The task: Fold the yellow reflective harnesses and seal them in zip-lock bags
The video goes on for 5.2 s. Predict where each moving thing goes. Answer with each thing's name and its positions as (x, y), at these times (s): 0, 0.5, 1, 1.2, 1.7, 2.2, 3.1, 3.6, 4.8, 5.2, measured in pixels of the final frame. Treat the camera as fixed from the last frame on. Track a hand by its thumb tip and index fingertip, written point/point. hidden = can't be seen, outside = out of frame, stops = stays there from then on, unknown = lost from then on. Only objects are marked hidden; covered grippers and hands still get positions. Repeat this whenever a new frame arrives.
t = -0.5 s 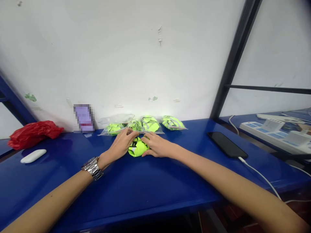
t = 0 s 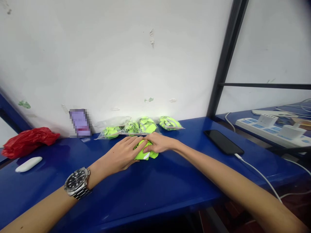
yellow reflective harness: (146, 150) (149, 148) (149, 145) (147, 141) (149, 140) (147, 139) (146, 132) (148, 128) (144, 136) (146, 136)
clear zip-lock bag: (113, 122) (113, 122) (113, 122) (113, 122) (113, 122) (113, 122) (113, 122) (120, 121) (111, 139) (113, 140)
left hand: (137, 159)/(149, 144) (136, 153)/(151, 139) (139, 148)/(151, 136) (139, 145)/(148, 132) (138, 143)/(153, 131) (139, 146)/(150, 131) (139, 142)/(137, 117) (119, 126)/(120, 118) (135, 147)/(133, 122) (136, 148)/(137, 128)
right hand: (141, 152)/(147, 150) (145, 144)/(148, 147) (145, 135)/(145, 141) (147, 129)/(145, 134) (146, 148)/(143, 131) (141, 155)/(143, 125) (145, 141)/(146, 126) (149, 134)/(150, 119) (149, 146)/(142, 130) (149, 145)/(143, 128)

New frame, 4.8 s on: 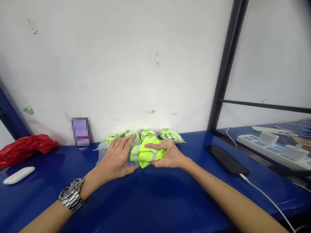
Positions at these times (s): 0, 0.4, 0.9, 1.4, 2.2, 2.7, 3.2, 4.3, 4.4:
yellow reflective harness: (147, 152) (149, 152) (150, 151) (147, 152) (146, 158) (144, 160) (140, 167) (145, 163) (145, 163)
clear zip-lock bag: (115, 155) (116, 155) (118, 156) (118, 156) (120, 159) (124, 163) (122, 163) (113, 164) (116, 163)
left hand: (137, 163)/(137, 137) (138, 163)/(140, 143) (135, 163)/(140, 140) (135, 162)/(136, 138) (138, 162)/(138, 137) (134, 148)/(130, 150) (133, 146)/(129, 153) (136, 172)/(140, 148) (138, 170)/(138, 148)
right hand: (152, 163)/(146, 145) (153, 162)/(147, 143) (151, 159)/(148, 140) (150, 162)/(146, 142) (148, 168)/(140, 156) (148, 171)/(138, 162) (146, 175)/(135, 172) (146, 173)/(141, 158) (147, 173)/(141, 157)

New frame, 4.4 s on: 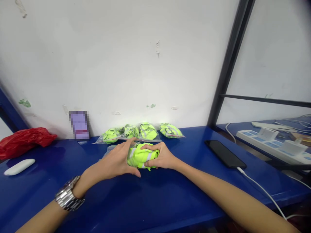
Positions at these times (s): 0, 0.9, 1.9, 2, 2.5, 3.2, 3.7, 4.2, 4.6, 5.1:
clear zip-lock bag: (114, 156) (111, 155) (118, 155) (118, 153) (121, 154) (122, 157) (122, 157) (113, 153) (112, 160) (115, 160)
left hand: (137, 163)/(137, 142) (134, 147)/(131, 154) (133, 166)/(141, 143) (132, 165)/(142, 142) (135, 164)/(137, 145) (133, 153)/(126, 159) (132, 155)/(126, 158) (136, 152)/(133, 158) (131, 165)/(137, 146) (133, 166)/(139, 147)
right hand: (145, 166)/(139, 151) (145, 170)/(138, 153) (143, 162)/(139, 146) (141, 163)/(139, 146) (141, 167)/(137, 150) (141, 170)/(133, 153) (141, 171)/(133, 154) (142, 169)/(135, 157) (142, 160)/(139, 155) (139, 161)/(137, 156)

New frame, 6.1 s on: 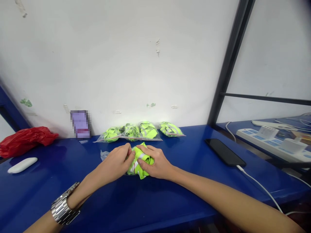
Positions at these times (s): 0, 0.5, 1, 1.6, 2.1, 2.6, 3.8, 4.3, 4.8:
yellow reflective harness: (139, 161) (143, 161) (141, 160) (142, 160) (145, 154) (143, 158) (143, 157) (141, 154) (141, 151)
clear zip-lock bag: (118, 159) (119, 155) (118, 156) (121, 153) (124, 150) (122, 152) (129, 149) (131, 148) (137, 150)
left hand: (135, 151)/(130, 158) (139, 151)/(136, 158) (136, 150)/(133, 157) (139, 152)/(140, 154) (138, 160)/(144, 145) (142, 159)/(149, 149) (142, 159)/(144, 141) (141, 158)/(141, 138) (148, 159)/(151, 143)
right hand: (140, 162)/(136, 146) (142, 166)/(136, 158) (138, 163)/(138, 147) (141, 156)/(140, 155) (145, 146)/(146, 152) (141, 150)/(146, 160) (144, 155)/(144, 149) (139, 157)/(143, 144) (145, 152)/(150, 148)

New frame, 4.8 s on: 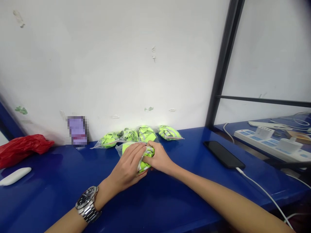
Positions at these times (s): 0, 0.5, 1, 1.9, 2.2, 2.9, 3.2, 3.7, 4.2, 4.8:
yellow reflective harness: (139, 157) (135, 160) (139, 158) (138, 155) (138, 149) (139, 148) (138, 154) (138, 153) (139, 156) (139, 158)
clear zip-lock bag: (135, 157) (133, 160) (139, 158) (138, 155) (138, 150) (139, 149) (138, 152) (138, 151) (139, 154) (139, 156)
left hand: (147, 166)/(149, 149) (148, 171)/(154, 160) (144, 166)/(139, 145) (144, 161)/(142, 145) (136, 156)/(132, 146) (125, 140)/(127, 143) (122, 140)/(121, 139) (120, 136)/(121, 137) (118, 139)/(123, 135) (125, 140)/(125, 143)
right hand: (143, 158)/(148, 154) (146, 157)/(153, 156) (137, 163)/(142, 146) (144, 153)/(146, 149) (156, 137)/(148, 138) (155, 139)/(148, 142) (151, 136)/(153, 138) (153, 136)/(152, 137) (154, 137)/(156, 130) (148, 140)/(148, 140)

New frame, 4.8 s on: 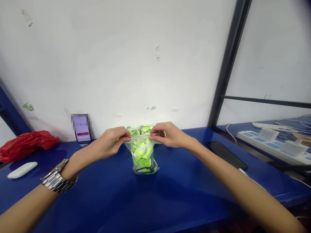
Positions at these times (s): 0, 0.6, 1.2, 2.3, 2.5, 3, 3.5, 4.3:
yellow reflective harness: (143, 156) (143, 156) (144, 157) (147, 157) (146, 158) (148, 156) (146, 158) (88, 175)
clear zip-lock bag: (143, 154) (143, 154) (144, 155) (147, 157) (147, 158) (148, 155) (146, 157) (89, 181)
bagged yellow reflective harness: (112, 137) (112, 137) (112, 137) (112, 137) (112, 137) (112, 137) (112, 137) (106, 138)
left hand: (130, 138)/(129, 141) (129, 140)/(132, 142) (134, 139)/(134, 142) (141, 141)/(139, 145) (143, 142)/(141, 146) (128, 141)/(129, 144) (140, 159)/(139, 142) (70, 200)/(92, 192)
right hand: (152, 138)/(152, 138) (153, 137)/(155, 140) (149, 139)/(149, 140) (149, 139)/(151, 142) (148, 140)/(150, 143) (155, 138)/(157, 140) (157, 143)/(154, 144) (113, 139)/(110, 140)

